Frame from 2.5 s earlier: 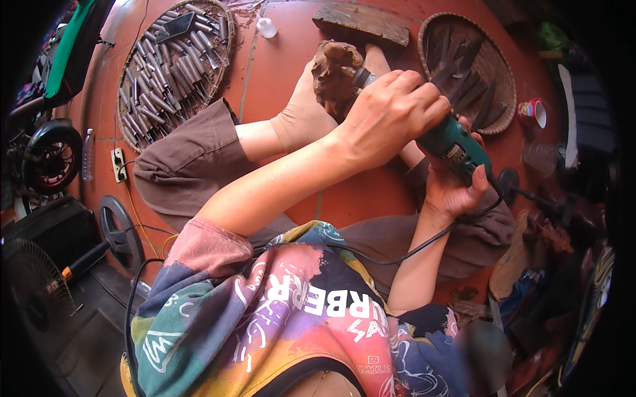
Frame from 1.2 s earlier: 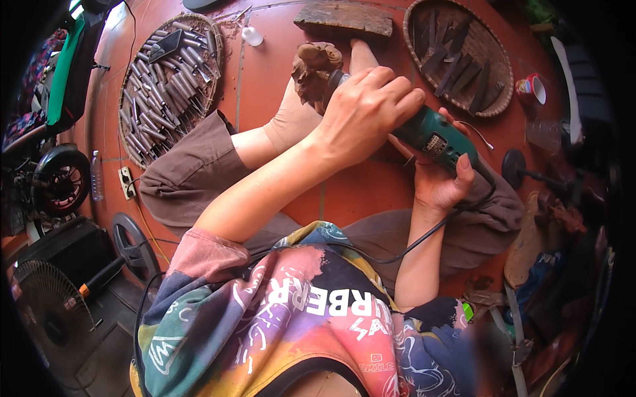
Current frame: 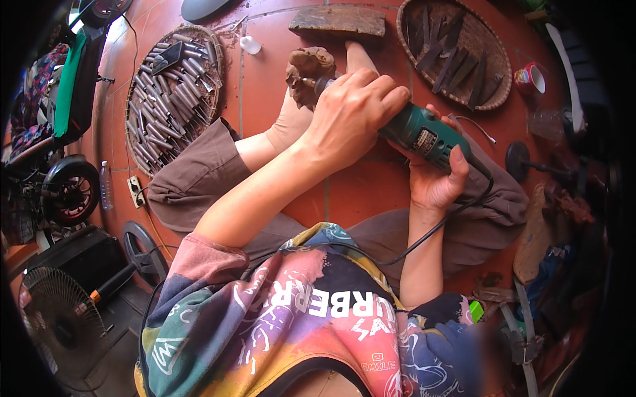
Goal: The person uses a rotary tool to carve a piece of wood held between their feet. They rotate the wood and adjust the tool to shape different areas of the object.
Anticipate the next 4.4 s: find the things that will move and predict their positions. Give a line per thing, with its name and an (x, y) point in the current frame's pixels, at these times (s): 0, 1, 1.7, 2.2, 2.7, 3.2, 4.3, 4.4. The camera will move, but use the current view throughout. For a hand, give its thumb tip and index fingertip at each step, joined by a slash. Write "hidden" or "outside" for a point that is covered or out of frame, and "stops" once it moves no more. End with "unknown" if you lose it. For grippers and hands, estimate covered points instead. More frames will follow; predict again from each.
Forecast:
green corded rotary tool: (415, 129) (424, 123) (427, 129) (437, 119) (458, 129) (434, 130) (428, 129) (428, 130)
left hand: (370, 119)/(402, 92) (377, 114)/(407, 86) (393, 111)/(410, 86) (398, 106)/(407, 84) (416, 105)/(415, 91) (402, 113)/(407, 99) (394, 115)/(406, 98) (393, 117)/(405, 97)
right hand: (458, 152)/(443, 113) (474, 145)/(456, 106) (482, 159)/(468, 112) (495, 141)/(469, 99) (519, 158)/(494, 109) (484, 152)/(465, 113) (478, 151)/(459, 113) (478, 150)/(458, 112)

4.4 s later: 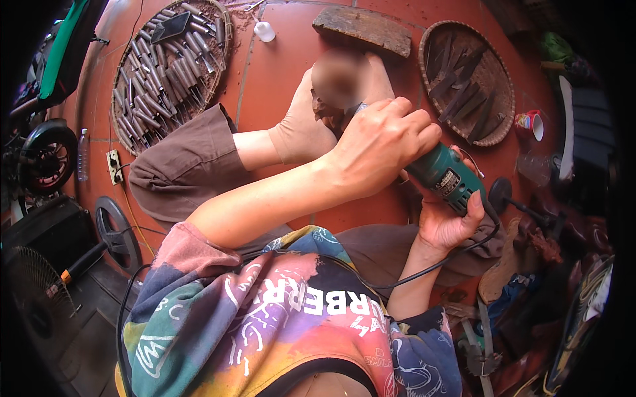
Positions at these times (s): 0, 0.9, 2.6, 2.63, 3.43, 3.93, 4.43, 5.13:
green corded rotary tool: (437, 168) (441, 173) (424, 166) (425, 166) (431, 162) (437, 168) (431, 173) (445, 165)
left hand: (407, 147)/(425, 133) (409, 151)/(433, 133) (401, 147)/(417, 134) (401, 147)/(416, 135) (402, 140)/(425, 127) (404, 146)/(429, 131) (400, 150)/(427, 136) (411, 146)/(437, 128)
right hand: (477, 196)/(466, 154) (478, 206)/(470, 161) (459, 191)/(446, 154) (459, 191)/(446, 154) (466, 191)/(460, 153) (475, 198)/(468, 156) (469, 205)/(466, 164) (492, 198)/(480, 151)

